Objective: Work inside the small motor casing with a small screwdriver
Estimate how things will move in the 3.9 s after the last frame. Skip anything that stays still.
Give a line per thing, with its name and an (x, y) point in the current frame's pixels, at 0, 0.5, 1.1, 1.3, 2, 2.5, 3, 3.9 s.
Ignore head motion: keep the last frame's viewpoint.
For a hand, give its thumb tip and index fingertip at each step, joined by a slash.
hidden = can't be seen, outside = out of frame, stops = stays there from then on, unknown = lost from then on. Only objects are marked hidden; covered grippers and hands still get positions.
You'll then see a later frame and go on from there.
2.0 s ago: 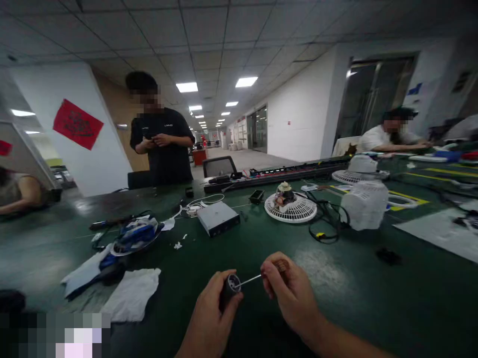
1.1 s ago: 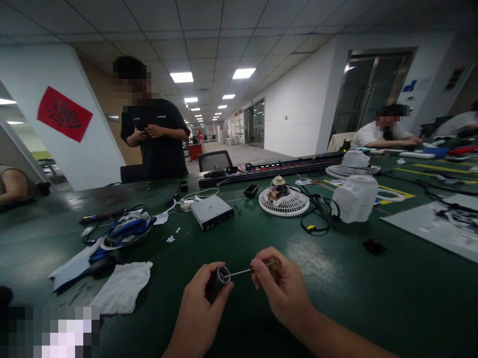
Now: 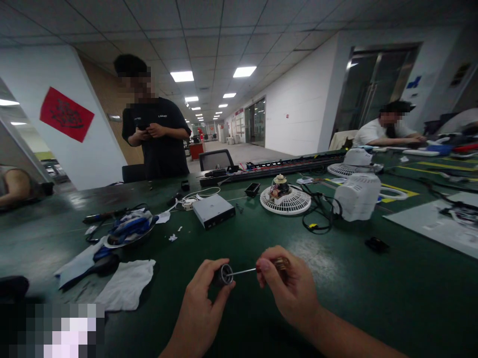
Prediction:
small dark cylindrical motor casing: (223, 275) (226, 280) (221, 278) (223, 278) (222, 279) (226, 283) (236, 276) (218, 270)
small amber-handled screwdriver: (259, 268) (263, 267) (259, 281) (260, 272) (259, 269) (266, 267) (263, 259) (270, 251)
left hand: (228, 278)/(229, 264) (231, 282)/(233, 270) (229, 279)/(229, 267) (231, 281)/(230, 269) (231, 282)/(231, 268) (234, 284)/(235, 271) (232, 283)/(240, 263) (226, 269)/(220, 259)
right hand: (261, 259)/(259, 271) (264, 254)/(262, 268) (259, 272)/(260, 283) (257, 268)/(259, 278) (259, 264)/(259, 272) (265, 255)/(265, 268) (250, 260)/(254, 267) (262, 259)/(264, 255)

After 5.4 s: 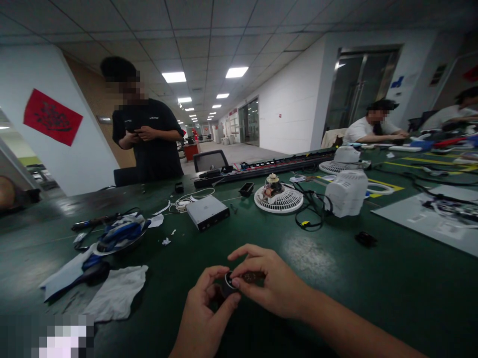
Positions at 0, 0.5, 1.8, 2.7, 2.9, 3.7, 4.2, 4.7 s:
small dark cylindrical motor casing: (227, 284) (228, 284) (232, 289) (231, 290) (230, 291) (214, 272) (219, 276) (232, 286)
small amber-handled screwdriver: (252, 277) (251, 277) (250, 287) (252, 282) (256, 283) (259, 250) (256, 249) (254, 256)
small round motor insert: (232, 280) (233, 279) hidden hidden hidden (217, 267) (221, 270) (237, 270)
left hand: (237, 293)/(231, 275) (238, 294)/(231, 275) (240, 301)/(237, 282) (241, 298)/(235, 278) (240, 301)/(235, 281) (223, 273)/(213, 265) (227, 278)/(220, 266) (239, 290)/(235, 272)
right hand: (234, 284)/(229, 286) (238, 282)/(233, 286) (241, 284)/(238, 287) (240, 281)/(234, 281) (237, 290)/(233, 290) (260, 234)/(260, 245) (255, 240)/(257, 246) (248, 247)/(252, 257)

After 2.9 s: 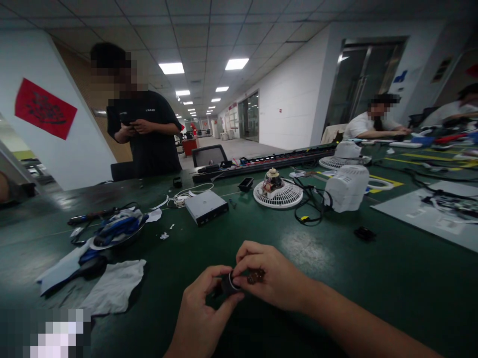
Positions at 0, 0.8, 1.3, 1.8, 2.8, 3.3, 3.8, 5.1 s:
small dark cylindrical motor casing: (229, 284) (213, 266) (218, 270) (231, 279) (228, 278) (227, 280) (231, 284) (220, 276)
small amber-handled screwdriver: (255, 276) (259, 243) (256, 243) (254, 250) (274, 234) (270, 252) (247, 262) (245, 293)
small round motor insert: hidden (216, 261) (220, 264) (236, 263) (269, 262) (267, 267) hidden (219, 274)
left hand: (239, 294)/(234, 275) (222, 266)/(212, 259) (226, 271)/(219, 260) (238, 284)/(234, 265) (234, 284)/(230, 269) (234, 284)/(229, 270) (242, 289)/(230, 273) (229, 280)/(210, 277)
right hand: (236, 283)/(232, 284) (260, 228)/(260, 239) (255, 234)/(257, 239) (248, 241)/(252, 251) (257, 233)/(263, 237) (261, 264)/(265, 267) (233, 270)/(230, 275) (248, 297)/(215, 272)

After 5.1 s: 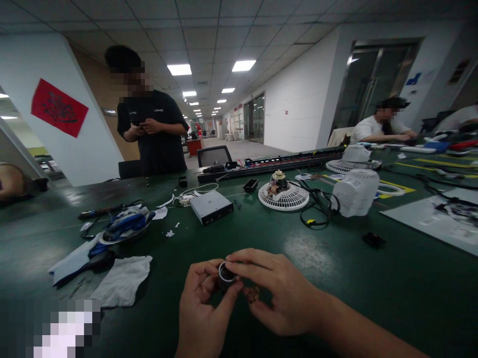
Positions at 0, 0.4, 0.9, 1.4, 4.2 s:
small dark cylindrical motor casing: (226, 275) (210, 262) (230, 273) (236, 280) (226, 273)
small amber-handled screwdriver: (252, 293) (276, 258) (268, 244) (265, 256) (251, 258)
small round motor insert: (226, 272) (211, 259) (234, 271) hidden (229, 270)
left hand: (235, 279)/(216, 275) (217, 262)/(198, 259) (235, 280)/(232, 263) (238, 289)/(241, 269) (233, 276)/(228, 267)
right hand: (254, 298)/(222, 270) (259, 263)/(251, 240) (283, 227)/(270, 235) (270, 250)/(261, 255) (263, 245)/(253, 257)

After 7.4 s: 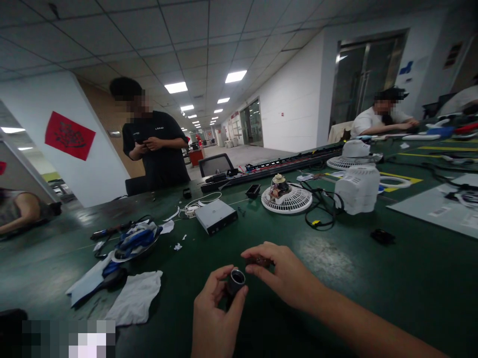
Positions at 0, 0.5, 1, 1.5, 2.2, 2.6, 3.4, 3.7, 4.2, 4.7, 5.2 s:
small dark cylindrical motor casing: (235, 281) (239, 285) (241, 287) (238, 288) (247, 295) (247, 297) (248, 295) (249, 298) (248, 299) (253, 305) (234, 285)
small amber-handled screwdriver: (261, 262) (267, 268) (267, 281) (269, 275) (272, 293) (272, 294) (273, 290) (272, 290) (276, 296) (272, 268) (278, 257)
small round motor insert: (247, 261) (246, 269) (246, 282) hidden hidden hidden hidden hidden hidden hidden (236, 282)
left hand: (244, 285)/(234, 271) (247, 291)/(236, 272) (250, 294)/(238, 275) (246, 294)/(236, 276) (254, 305)/(247, 281) (254, 306)/(247, 282) (254, 305)/(246, 281) (258, 305)/(246, 280) (257, 307)/(250, 283) (261, 316)/(254, 292) (240, 287)/(226, 269)
right hand: (250, 268)/(240, 259) (245, 276)/(243, 268) (238, 302)/(240, 281) (253, 285)/(241, 292) (264, 291)/(256, 300) (267, 296)/(253, 302) (253, 287)/(252, 292) (252, 286)/(250, 291) (255, 297)/(254, 304) (261, 310)/(262, 279) (287, 245)/(269, 254)

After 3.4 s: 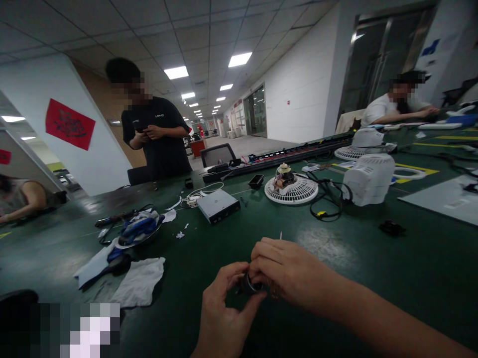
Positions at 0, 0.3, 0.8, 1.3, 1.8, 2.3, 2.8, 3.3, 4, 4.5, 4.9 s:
small dark cylindrical motor casing: (250, 282) (251, 285) (250, 286) (255, 291) (236, 272) (244, 277) (245, 277) (241, 273) (239, 271) (245, 276) (239, 273)
small amber-handled screwdriver: (276, 278) (275, 278) (279, 284) (275, 257) (285, 246) (272, 253) (273, 252) (269, 248) (267, 255) (272, 259) (264, 258)
small round motor insert: hidden hidden hidden hidden (238, 269) (247, 274) (248, 273) (245, 269) (243, 267) (249, 273) hidden
left hand: (256, 292)/(248, 269) (260, 292)/(248, 268) (259, 294)/(253, 271) (264, 302)/(257, 279) (242, 274)/(228, 257) (250, 285)/(242, 264) (249, 284)/(251, 262) (246, 280)/(246, 257) (245, 277)/(243, 256) (250, 282)/(250, 260) (244, 277)/(244, 259)
right hand: (256, 275)/(254, 279) (255, 274)/(252, 278) (258, 284)/(257, 291) (263, 296)/(265, 268) (295, 234)/(274, 243) (275, 236)/(268, 253) (279, 231)/(273, 251) (277, 238)/(268, 251) (274, 247)/(265, 258) (279, 246)/(268, 261) (267, 254)/(259, 265)

